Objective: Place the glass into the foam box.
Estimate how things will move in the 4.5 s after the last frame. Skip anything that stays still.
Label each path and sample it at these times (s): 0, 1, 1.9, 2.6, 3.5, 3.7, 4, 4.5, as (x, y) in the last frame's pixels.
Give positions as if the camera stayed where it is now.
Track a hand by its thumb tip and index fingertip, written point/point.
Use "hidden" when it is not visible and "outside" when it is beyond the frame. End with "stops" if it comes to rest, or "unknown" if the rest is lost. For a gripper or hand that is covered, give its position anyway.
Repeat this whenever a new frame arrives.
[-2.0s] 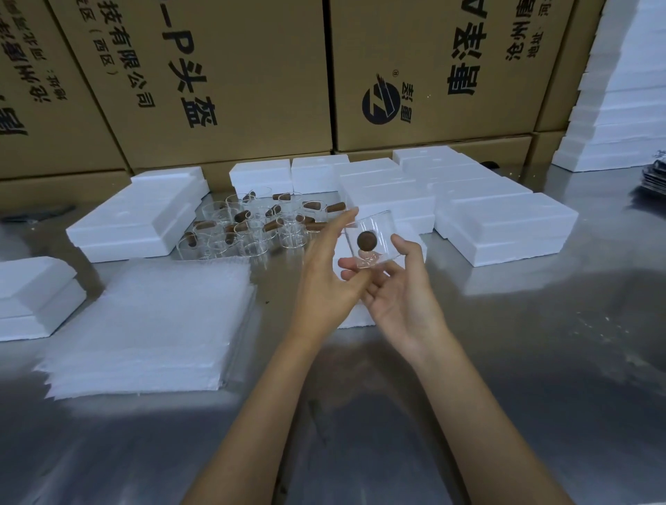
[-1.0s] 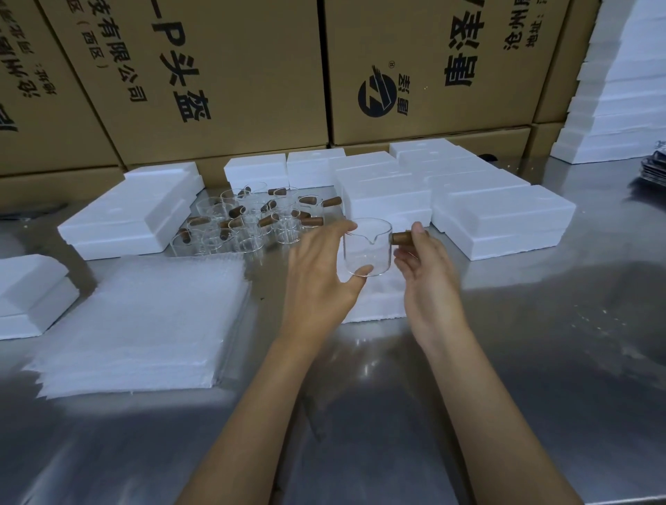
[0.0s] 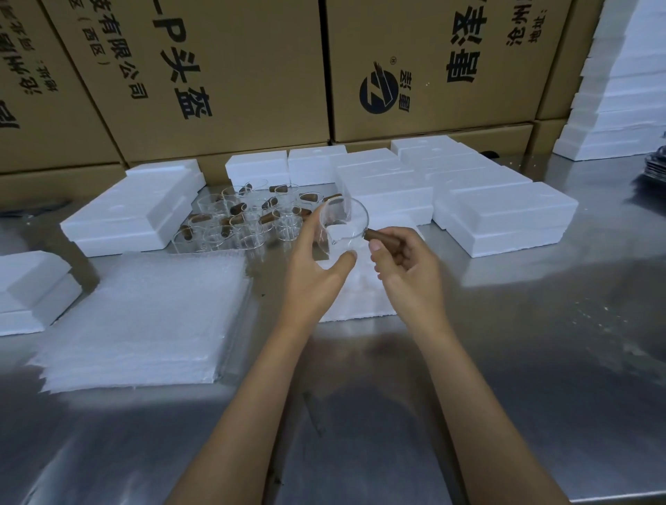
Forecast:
glass cup with wooden handle: (342, 222) (361, 226) (368, 223) (367, 223) (307, 254) (313, 247) (344, 226) (335, 235)
bubble wrap sheet: (146, 310) (146, 310) (143, 307) (142, 306) (284, 258) (276, 231) (301, 220) (312, 218)
left hand: (350, 252)/(333, 203) (362, 253)/(342, 219) (207, 286)/(194, 293) (220, 281)/(201, 292) (262, 216)/(279, 230) (288, 212)/(308, 224) (313, 224)/(323, 247) (347, 241)/(352, 255)
right hand: (376, 243)/(377, 236) (383, 244)/(368, 255) (389, 245)/(384, 249) (388, 243)/(381, 247) (334, 277)/(336, 277) (336, 271)/(340, 274) (360, 248)/(348, 261) (353, 263)/(347, 270)

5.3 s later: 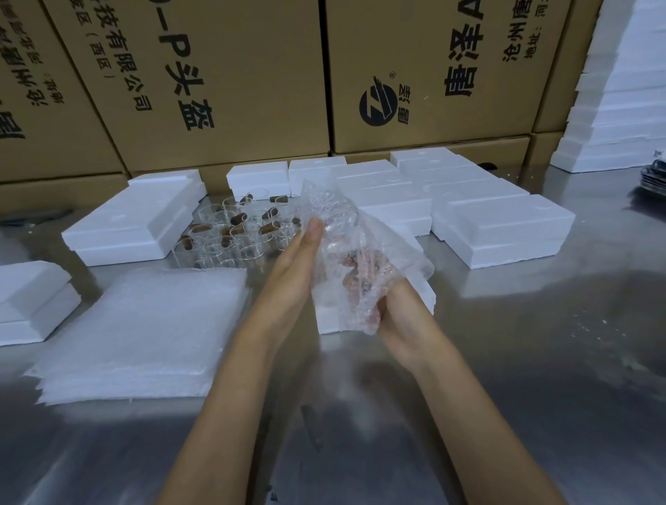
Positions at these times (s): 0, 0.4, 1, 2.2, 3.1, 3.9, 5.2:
glass cup with wooden handle: (335, 217) (341, 212) (347, 223) (276, 232) (334, 253) (357, 342) (358, 341)
bubble wrap sheet: (356, 255) (360, 253) (357, 249) (300, 225) (366, 254) (362, 325) (361, 333)
left hand: (322, 216)/(329, 217) (321, 217)/(335, 218) (337, 261)/(334, 241) (276, 218)/(285, 206) (341, 275)/(338, 228) (354, 326)/(367, 314) (378, 351)/(369, 331)
right hand: (361, 286)/(353, 284) (355, 270)/(338, 274) (358, 270)/(360, 275) (394, 256)/(384, 276) (399, 244)/(393, 245) (388, 325)/(376, 325) (385, 331)/(365, 342)

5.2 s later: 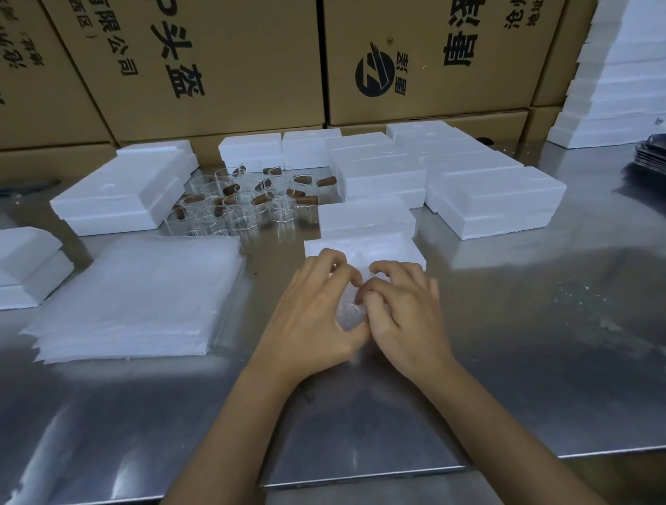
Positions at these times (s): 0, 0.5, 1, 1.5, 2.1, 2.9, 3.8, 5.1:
glass cup with wooden handle: (349, 302) (353, 286) (338, 248) (332, 248) (332, 248) hidden hidden hidden
bubble wrap sheet: (352, 295) (359, 281) (345, 246) (339, 247) (339, 247) hidden hidden hidden
white foam box base: (366, 258) (366, 258) (366, 258) (366, 258) (366, 258) (366, 258) (361, 274) (105, 231)
white foam box lid: (366, 219) (366, 219) (366, 219) (366, 219) (359, 206) (358, 232) (360, 240) (100, 206)
left hand: (368, 311)/(360, 293) (370, 303)/(353, 286) (347, 257)/(329, 229) (304, 218)/(313, 212) (283, 215)/(303, 209) (311, 214)/(302, 198) (315, 229)/(310, 235) (66, 206)/(79, 219)
right hand: (375, 293)/(356, 305) (407, 276)/(396, 261) (385, 247)/(378, 230) (418, 215)/(409, 212) (424, 206)/(411, 202) (408, 217)/(414, 207) (399, 221)/(393, 230) (94, 180)/(160, 191)

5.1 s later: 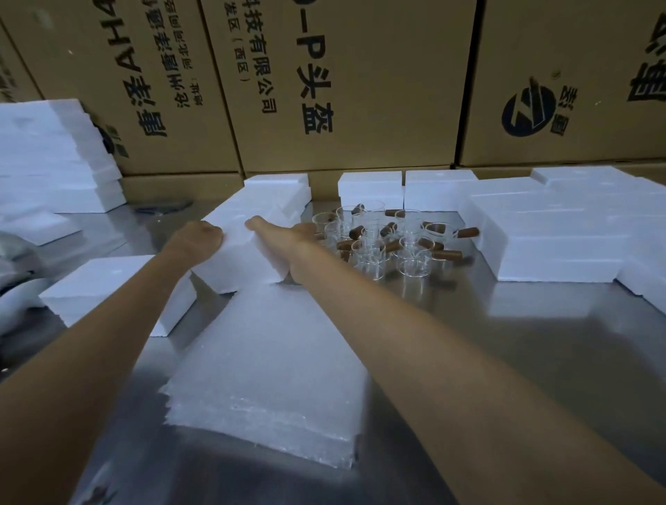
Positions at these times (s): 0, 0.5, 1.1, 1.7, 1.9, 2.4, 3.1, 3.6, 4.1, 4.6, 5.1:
white foam box base: (241, 271) (218, 273) (206, 288) stops
white foam box lid: (237, 242) (213, 246) (202, 258) stops
white foam box base: (254, 259) (254, 259) (254, 259) (252, 241) (258, 218) (419, 224) outside stops
white foam box lid: (252, 208) (252, 208) (252, 208) (246, 218) (257, 191) (415, 181) outside outside outside stops
glass cup with wooden handle: (414, 261) (414, 261) (414, 261) (414, 261) (414, 261) (414, 261) (414, 261) (414, 261) (414, 261) (576, 294) (574, 306)
left hand: (205, 236)/(214, 249) (186, 229)/(193, 242) (202, 213)/(187, 222) (228, 201)/(209, 211) (229, 176)/(210, 198) (353, 162)/(327, 172) (503, 254)/(445, 245) (432, 268)/(424, 264) (411, 257)/(416, 250) (588, 286)/(573, 286) (589, 303)/(554, 291)
right hand: (242, 218)/(293, 230) (224, 220)/(273, 233) (255, 221)/(263, 224) (250, 212)/(263, 235) (257, 195)/(274, 219) (425, 179)/(446, 192) (598, 255)/(615, 258) (593, 292)/(610, 336) (659, 316)/(639, 317) (561, 333)/(629, 294) (555, 340)/(625, 313)

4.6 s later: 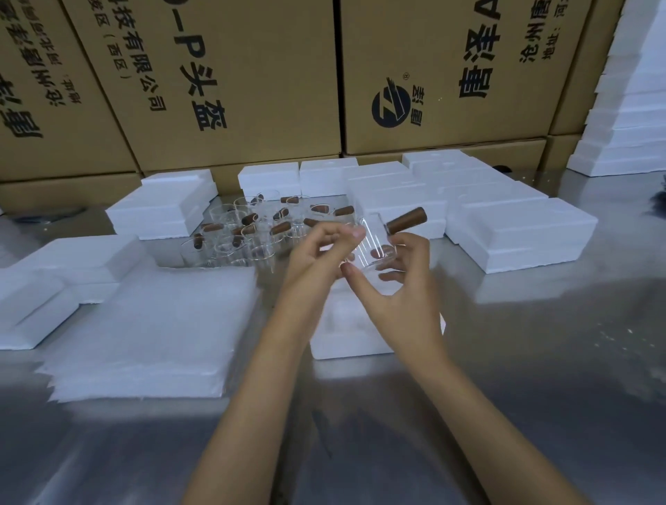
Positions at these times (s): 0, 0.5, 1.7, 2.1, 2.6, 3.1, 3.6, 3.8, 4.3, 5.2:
glass cup with wooden handle: (369, 242) (376, 251) (395, 243) (379, 254) (374, 252) (381, 266) (376, 263) (372, 252) (398, 238) (381, 248)
left hand: (361, 232)/(358, 234) (367, 245)/(361, 242) (379, 272)/(332, 215) (381, 281)/(364, 232) (375, 281)/(353, 227) (373, 290)/(367, 239) (373, 287)/(361, 236) (371, 279)/(352, 231) (368, 286)/(366, 253) (234, 305)/(212, 316)
right hand: (345, 266)/(387, 235) (349, 273)/(390, 249) (399, 244)/(381, 256) (396, 245)/(350, 260) (389, 258)/(371, 260) (420, 242)/(415, 256) (412, 254)/(407, 255) (401, 262)/(398, 256) (428, 250)/(413, 274) (413, 251)/(399, 277)

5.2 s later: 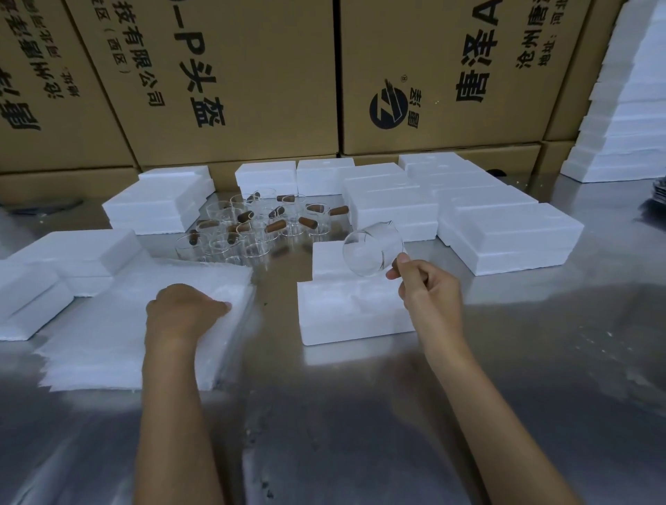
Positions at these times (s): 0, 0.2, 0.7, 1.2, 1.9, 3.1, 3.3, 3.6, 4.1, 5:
glass cup with wooden handle: (373, 249) (373, 249) (390, 224) (344, 264) (388, 227) (360, 244) (355, 245) (345, 255) (319, 241) (376, 297)
bubble wrap sheet: (146, 318) (146, 316) (314, 260) (340, 270) (406, 244) (394, 284) (393, 284) (398, 289) (369, 219) (402, 272)
left hand: (227, 302)/(204, 311) (214, 279)/(211, 301) (319, 243)/(320, 262) (323, 229)/(332, 235) (360, 234)/(366, 241) (364, 265)/(347, 235) (359, 274)/(346, 237) (361, 268)/(348, 244) (322, 230)/(322, 223) (395, 312)/(392, 280)
right hand: (402, 252)/(388, 277) (402, 253)/(389, 277) (414, 244)/(395, 258) (372, 280)/(371, 284) (386, 264)/(377, 261) unknown

